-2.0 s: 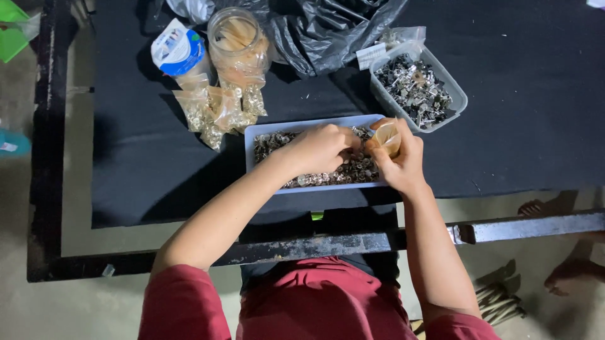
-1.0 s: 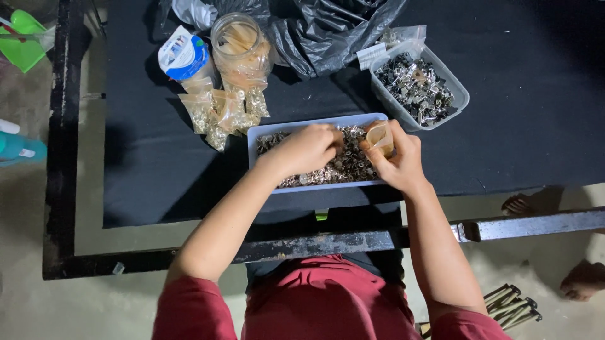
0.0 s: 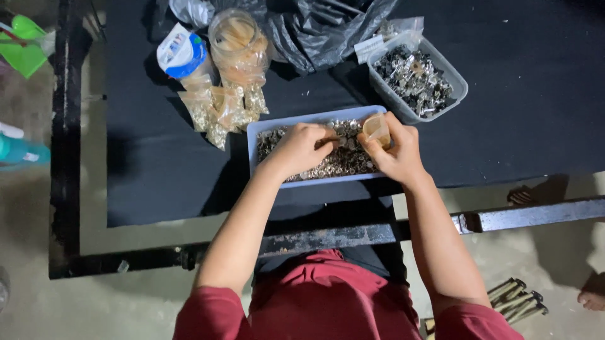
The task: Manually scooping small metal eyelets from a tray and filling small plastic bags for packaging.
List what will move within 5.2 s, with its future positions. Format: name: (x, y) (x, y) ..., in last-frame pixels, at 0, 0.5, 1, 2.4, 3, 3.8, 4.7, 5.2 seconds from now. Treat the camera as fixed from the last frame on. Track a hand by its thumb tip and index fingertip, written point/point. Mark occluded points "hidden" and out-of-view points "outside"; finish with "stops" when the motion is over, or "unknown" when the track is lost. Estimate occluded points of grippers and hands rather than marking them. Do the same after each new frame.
small clear brownish plastic bag: (376, 130) (377, 130) (344, 140) (327, 156) (329, 148) (323, 149) (331, 134) (330, 139)
left hand: (334, 142)/(337, 142) (320, 162)/(321, 157) (315, 150)/(319, 146) (304, 157)/(312, 138) (303, 166)/(305, 159) (294, 147)/(298, 136) (288, 138)/(295, 132) (294, 137)/(293, 136)
right hand: (362, 135)/(371, 137) (363, 135)/(372, 137) (347, 156)/(344, 144) (321, 163)/(321, 164) (317, 152)/(325, 155) (325, 154)/(315, 143) (323, 137)/(328, 136) (321, 144)/(331, 138)

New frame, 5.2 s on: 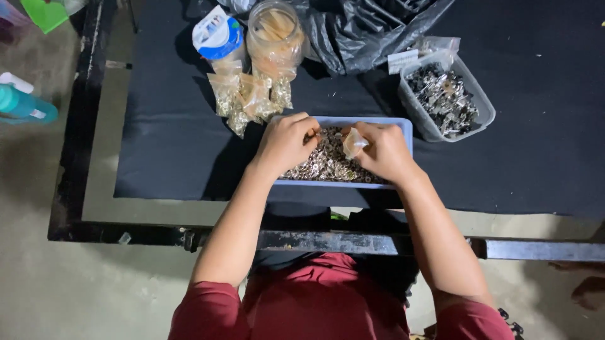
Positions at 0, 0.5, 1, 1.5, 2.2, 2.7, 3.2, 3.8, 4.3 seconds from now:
small clear brownish plastic bag: (354, 144) (366, 132) (346, 148) (352, 137) (355, 135) (356, 131) (356, 144) (355, 139) (375, 122)
left hand: (316, 136)/(316, 135) (323, 139)/(322, 134) (323, 133)/(323, 130) (321, 139)/(319, 137) (320, 141)/(319, 134) (325, 138)/(327, 134) (328, 142)/(334, 134) (335, 143)/(340, 133) (339, 153)/(336, 142)
right hand: (344, 148)/(354, 143) (363, 132)/(370, 136) (357, 156)/(346, 134) (351, 146)/(355, 140) (350, 144)/(355, 140) (345, 146)/(354, 134) (342, 151)/(347, 150) (342, 142)/(356, 147) (364, 134)/(375, 105)

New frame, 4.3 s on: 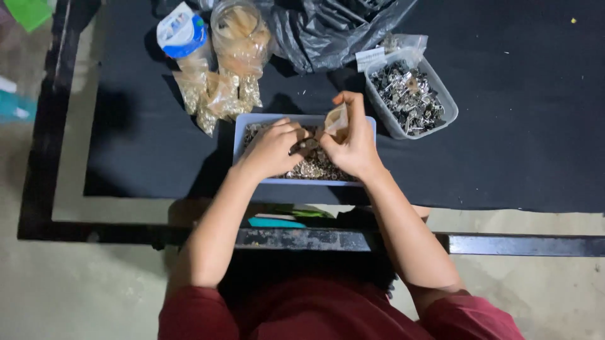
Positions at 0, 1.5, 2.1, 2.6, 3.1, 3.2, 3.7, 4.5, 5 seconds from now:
small clear brownish plastic bag: (336, 122) (327, 134) (322, 139) (338, 125) (342, 121) (333, 128) (317, 143) (385, 123) (354, 126)
left hand: (308, 152)/(305, 141) (289, 131)/(300, 129) (292, 146)/(296, 144) (292, 142)/(300, 136) (287, 127)/(292, 131) (275, 121)/(279, 122) (284, 137)/(285, 130) (284, 128)/(298, 128) (292, 143)/(296, 145)
right hand: (326, 133)/(335, 104) (317, 142)/(315, 127) (320, 150)/(318, 132) (330, 123)/(327, 124) (333, 122)/(332, 123) (325, 129)/(328, 133) (319, 150)/(320, 142) (391, 107)/(393, 99) (364, 101)/(350, 101)

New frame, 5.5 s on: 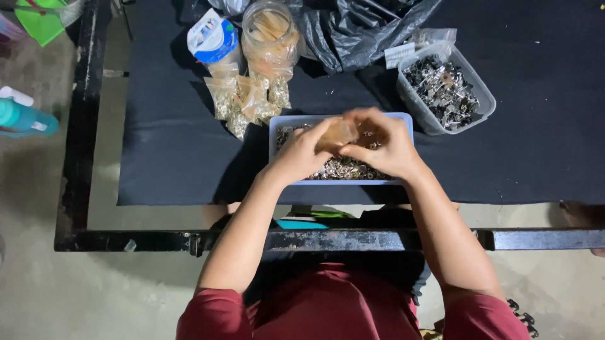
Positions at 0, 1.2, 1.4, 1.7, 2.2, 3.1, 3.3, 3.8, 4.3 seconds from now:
small clear brownish plastic bag: (337, 134) (308, 126) (307, 125) (310, 126) (317, 129) (294, 112) (293, 109) (286, 111) (273, 111)
left hand: (335, 150)/(341, 124) (321, 131)/(311, 118) (322, 133)/(308, 120) (322, 132)/(311, 132) (324, 138)/(325, 121) (303, 115)/(306, 102) (300, 112)/(304, 100) (286, 110)/(297, 106) (270, 106)/(288, 103)
right hand: (338, 150)/(346, 119) (327, 132)/(339, 137) (330, 139)/(338, 140) (333, 147)/(330, 144) (343, 125)/(342, 119) (326, 144)/(325, 135) (331, 161)/(326, 155) (323, 156)/(319, 149) (288, 152)/(291, 146)

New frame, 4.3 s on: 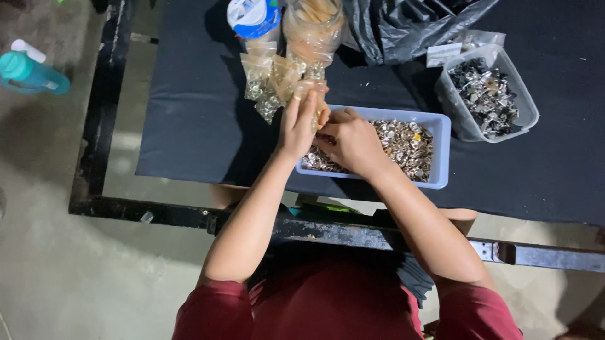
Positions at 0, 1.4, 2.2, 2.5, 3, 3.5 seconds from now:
small clear brownish plastic bag: (312, 98) (327, 107) (334, 111) (329, 106) stops
left hand: (310, 92)/(328, 91) (333, 108)/(339, 105) (353, 119)/(344, 110) (339, 106)/(337, 106) stops
right hand: (317, 142)/(320, 136) (353, 134)/(356, 122) (369, 105)/(371, 102) (332, 158)/(339, 149) (333, 160)/(331, 148) (325, 160)/(328, 153)

